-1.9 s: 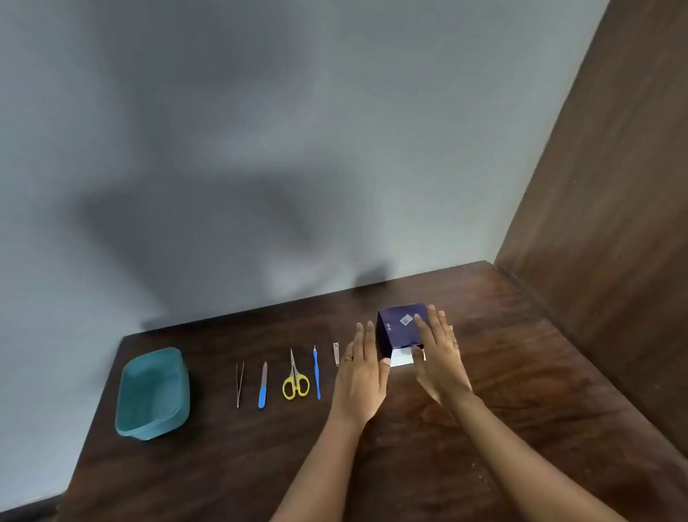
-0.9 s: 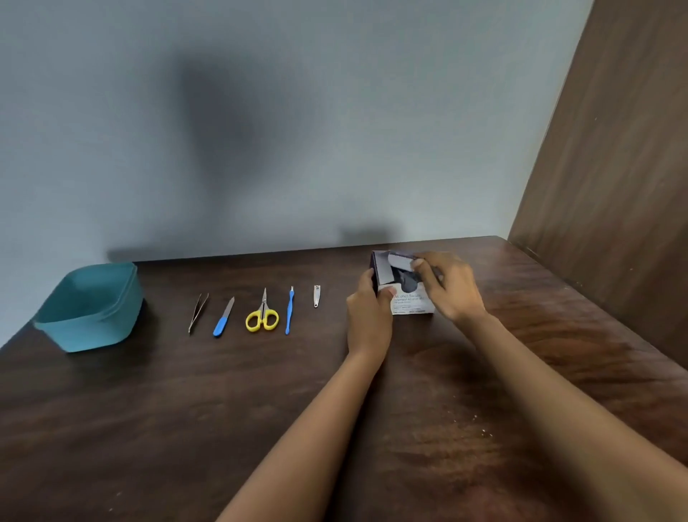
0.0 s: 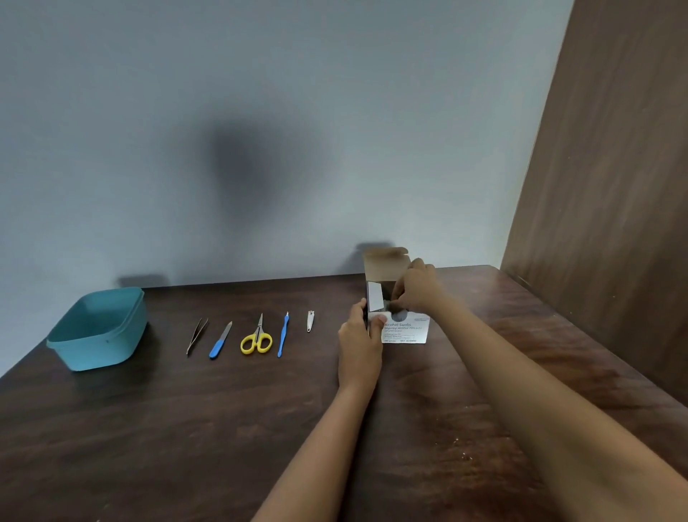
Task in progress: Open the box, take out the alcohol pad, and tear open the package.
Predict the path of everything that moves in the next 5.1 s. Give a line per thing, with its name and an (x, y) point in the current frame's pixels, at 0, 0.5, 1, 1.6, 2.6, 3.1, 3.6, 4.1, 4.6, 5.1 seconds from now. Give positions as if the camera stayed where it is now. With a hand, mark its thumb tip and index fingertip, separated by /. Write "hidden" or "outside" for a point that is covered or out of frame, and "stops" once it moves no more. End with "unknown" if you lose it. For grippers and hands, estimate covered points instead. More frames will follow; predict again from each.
alcohol pad wrapper: hidden (395, 283) (366, 289) (313, 340) (310, 347) (318, 349) (320, 353) (318, 355) (328, 354) (379, 369)
white alcohol pad: hidden hidden hidden hidden hidden hidden hidden hidden (356, 329) (420, 322)
left hand: (382, 312)/(369, 298) (381, 312)/(370, 299) (351, 307)/(356, 295) (319, 338)/(321, 330) (318, 336)/(317, 334) (322, 340)/(324, 336) (323, 339)/(326, 333) (323, 338)/(327, 331) (324, 335)/(330, 327) (378, 343)/(370, 334)
right hand: (389, 305)/(392, 302) (409, 279)/(410, 281) (377, 294)/(385, 289) (335, 335)/(325, 337) (321, 343)/(322, 330) (318, 348)/(325, 344) (322, 356)/(324, 351) (330, 349)/(326, 351) (361, 328)/(367, 332) (431, 317)/(438, 319)

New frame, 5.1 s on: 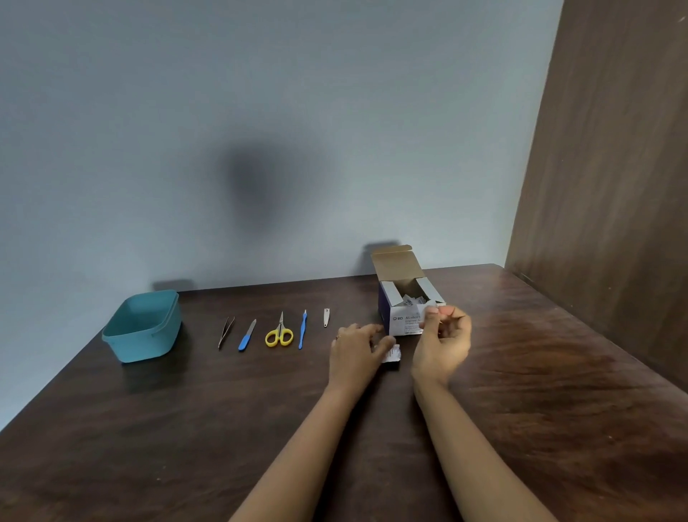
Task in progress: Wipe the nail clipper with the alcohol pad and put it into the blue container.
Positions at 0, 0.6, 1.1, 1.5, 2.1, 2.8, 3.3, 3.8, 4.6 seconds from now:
white alcohol pad: (426, 312) (399, 310) (374, 311) (344, 325) (330, 334) (344, 323) (337, 323) (342, 326) (334, 328)
silver nail clipper: (326, 317) (333, 310) (339, 305) (321, 334) (316, 344) (329, 347) (324, 343) stops
left hand: (389, 334)/(381, 327) (326, 309)/(322, 307) (340, 308)/(339, 307) (327, 332)/(327, 326) (323, 340)/(320, 336) (337, 349)/(336, 346) (333, 343)/(330, 345) (337, 348)/(333, 352) (334, 342)/(329, 347)
right hand: (436, 308)/(441, 309) (403, 305)/(410, 309) (376, 310)/(383, 314) (345, 328)/(353, 322) (327, 345)/(330, 330) (349, 330)/(347, 323) (346, 329)/(342, 323) (347, 330)/(347, 323) (337, 344)/(337, 327)

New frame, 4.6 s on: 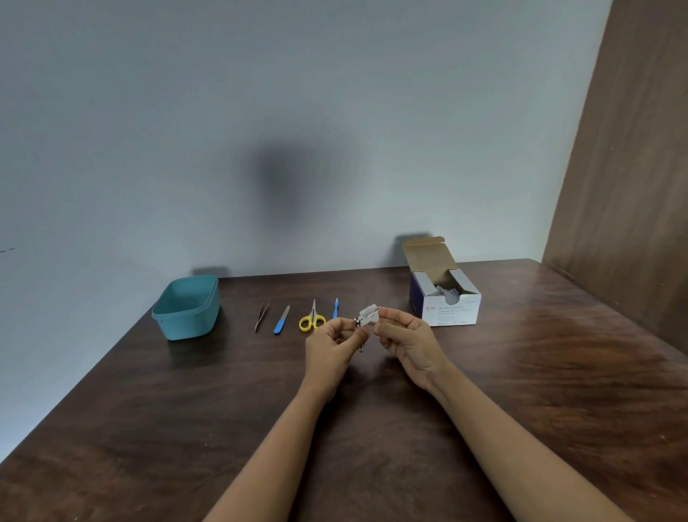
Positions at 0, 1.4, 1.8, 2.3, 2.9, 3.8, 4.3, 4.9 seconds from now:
white alcohol pad: (369, 314) (372, 316) (376, 317) (381, 318) (381, 320) (383, 318) stops
silver nail clipper: (360, 327) (365, 325) (367, 328) (369, 330) stops
left hand: (369, 328)/(364, 333) (372, 330)/(368, 332) (376, 335)/(374, 337) (378, 336)/(375, 338) (381, 339)/(375, 344) (376, 333)/(381, 338) stops
right hand: (372, 329)/(372, 313) (372, 329)/(370, 314) (373, 325)/(371, 318) (372, 318)/(368, 327) (370, 325)/(370, 330) (380, 310)/(379, 322) (375, 319)/(382, 324) (377, 320)/(380, 322)

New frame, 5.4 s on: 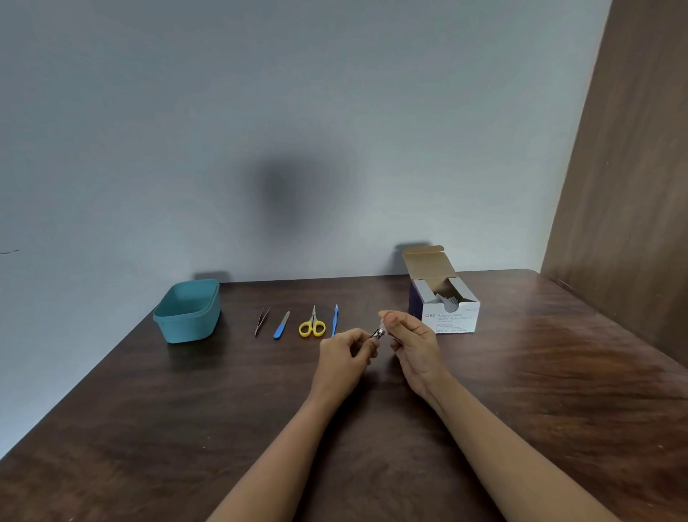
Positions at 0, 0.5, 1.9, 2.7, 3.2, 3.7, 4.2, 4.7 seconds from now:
right hand: (383, 317)/(380, 316) (387, 314)/(378, 310) (377, 330)/(382, 312) (385, 326)/(394, 311) (385, 325)/(388, 311) (380, 325)/(382, 314) (374, 337)/(379, 320) (372, 337)/(379, 322)

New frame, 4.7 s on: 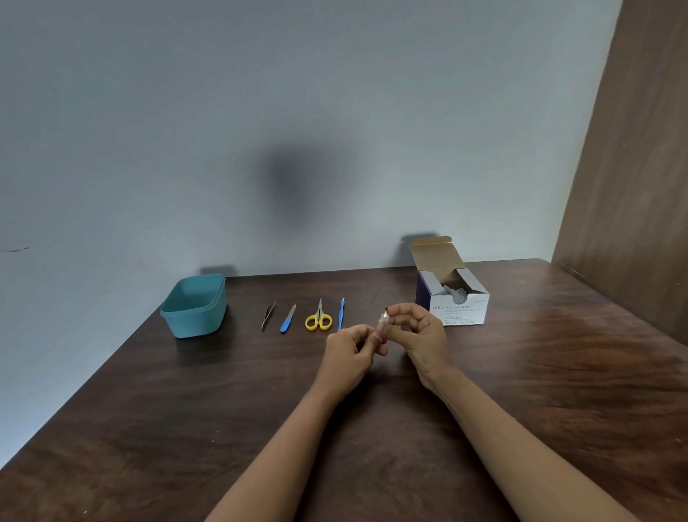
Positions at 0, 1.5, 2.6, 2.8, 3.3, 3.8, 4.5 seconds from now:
white alcohol pad: (384, 320) (386, 317) (382, 320) (388, 318) (400, 311) (404, 312) (397, 309)
silver nail clipper: (380, 333) (379, 331) (375, 326) (378, 330) (388, 331) (395, 331) (377, 312)
left hand: (377, 334)/(386, 342) (379, 333)/(387, 341) (375, 328)/(385, 337) (378, 334)/(387, 341) (382, 338)/(391, 345) (387, 340)/(397, 346) (372, 326)/(387, 327)
right hand: (379, 330)/(385, 315) (384, 320)/(383, 317) (377, 326)/(378, 316) (379, 325)/(384, 321) (390, 314)/(391, 316) (408, 302)/(401, 310) (404, 305)/(396, 302)

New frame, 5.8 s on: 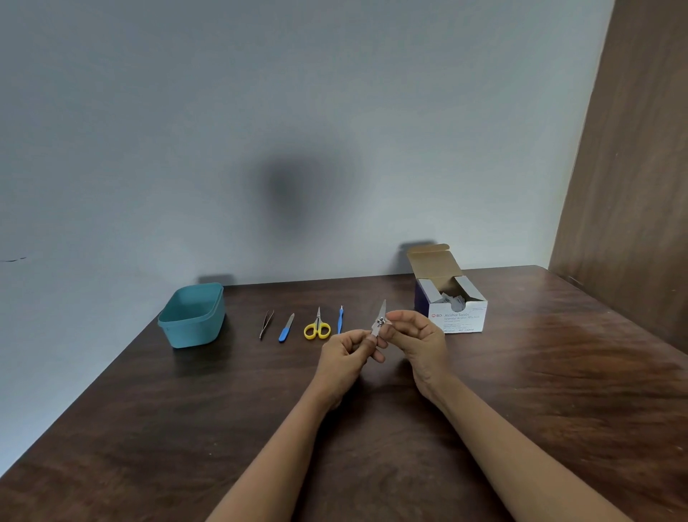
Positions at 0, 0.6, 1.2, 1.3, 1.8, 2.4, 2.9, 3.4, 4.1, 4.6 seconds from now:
right hand: (381, 332)/(388, 318) (379, 327)/(390, 311) (377, 332)/(384, 318) (378, 331)/(391, 319) (382, 328)/(404, 316) (383, 328)/(396, 317) (387, 329)/(388, 316) (380, 331)/(396, 319) (387, 325)/(405, 327) (375, 333)/(403, 326)

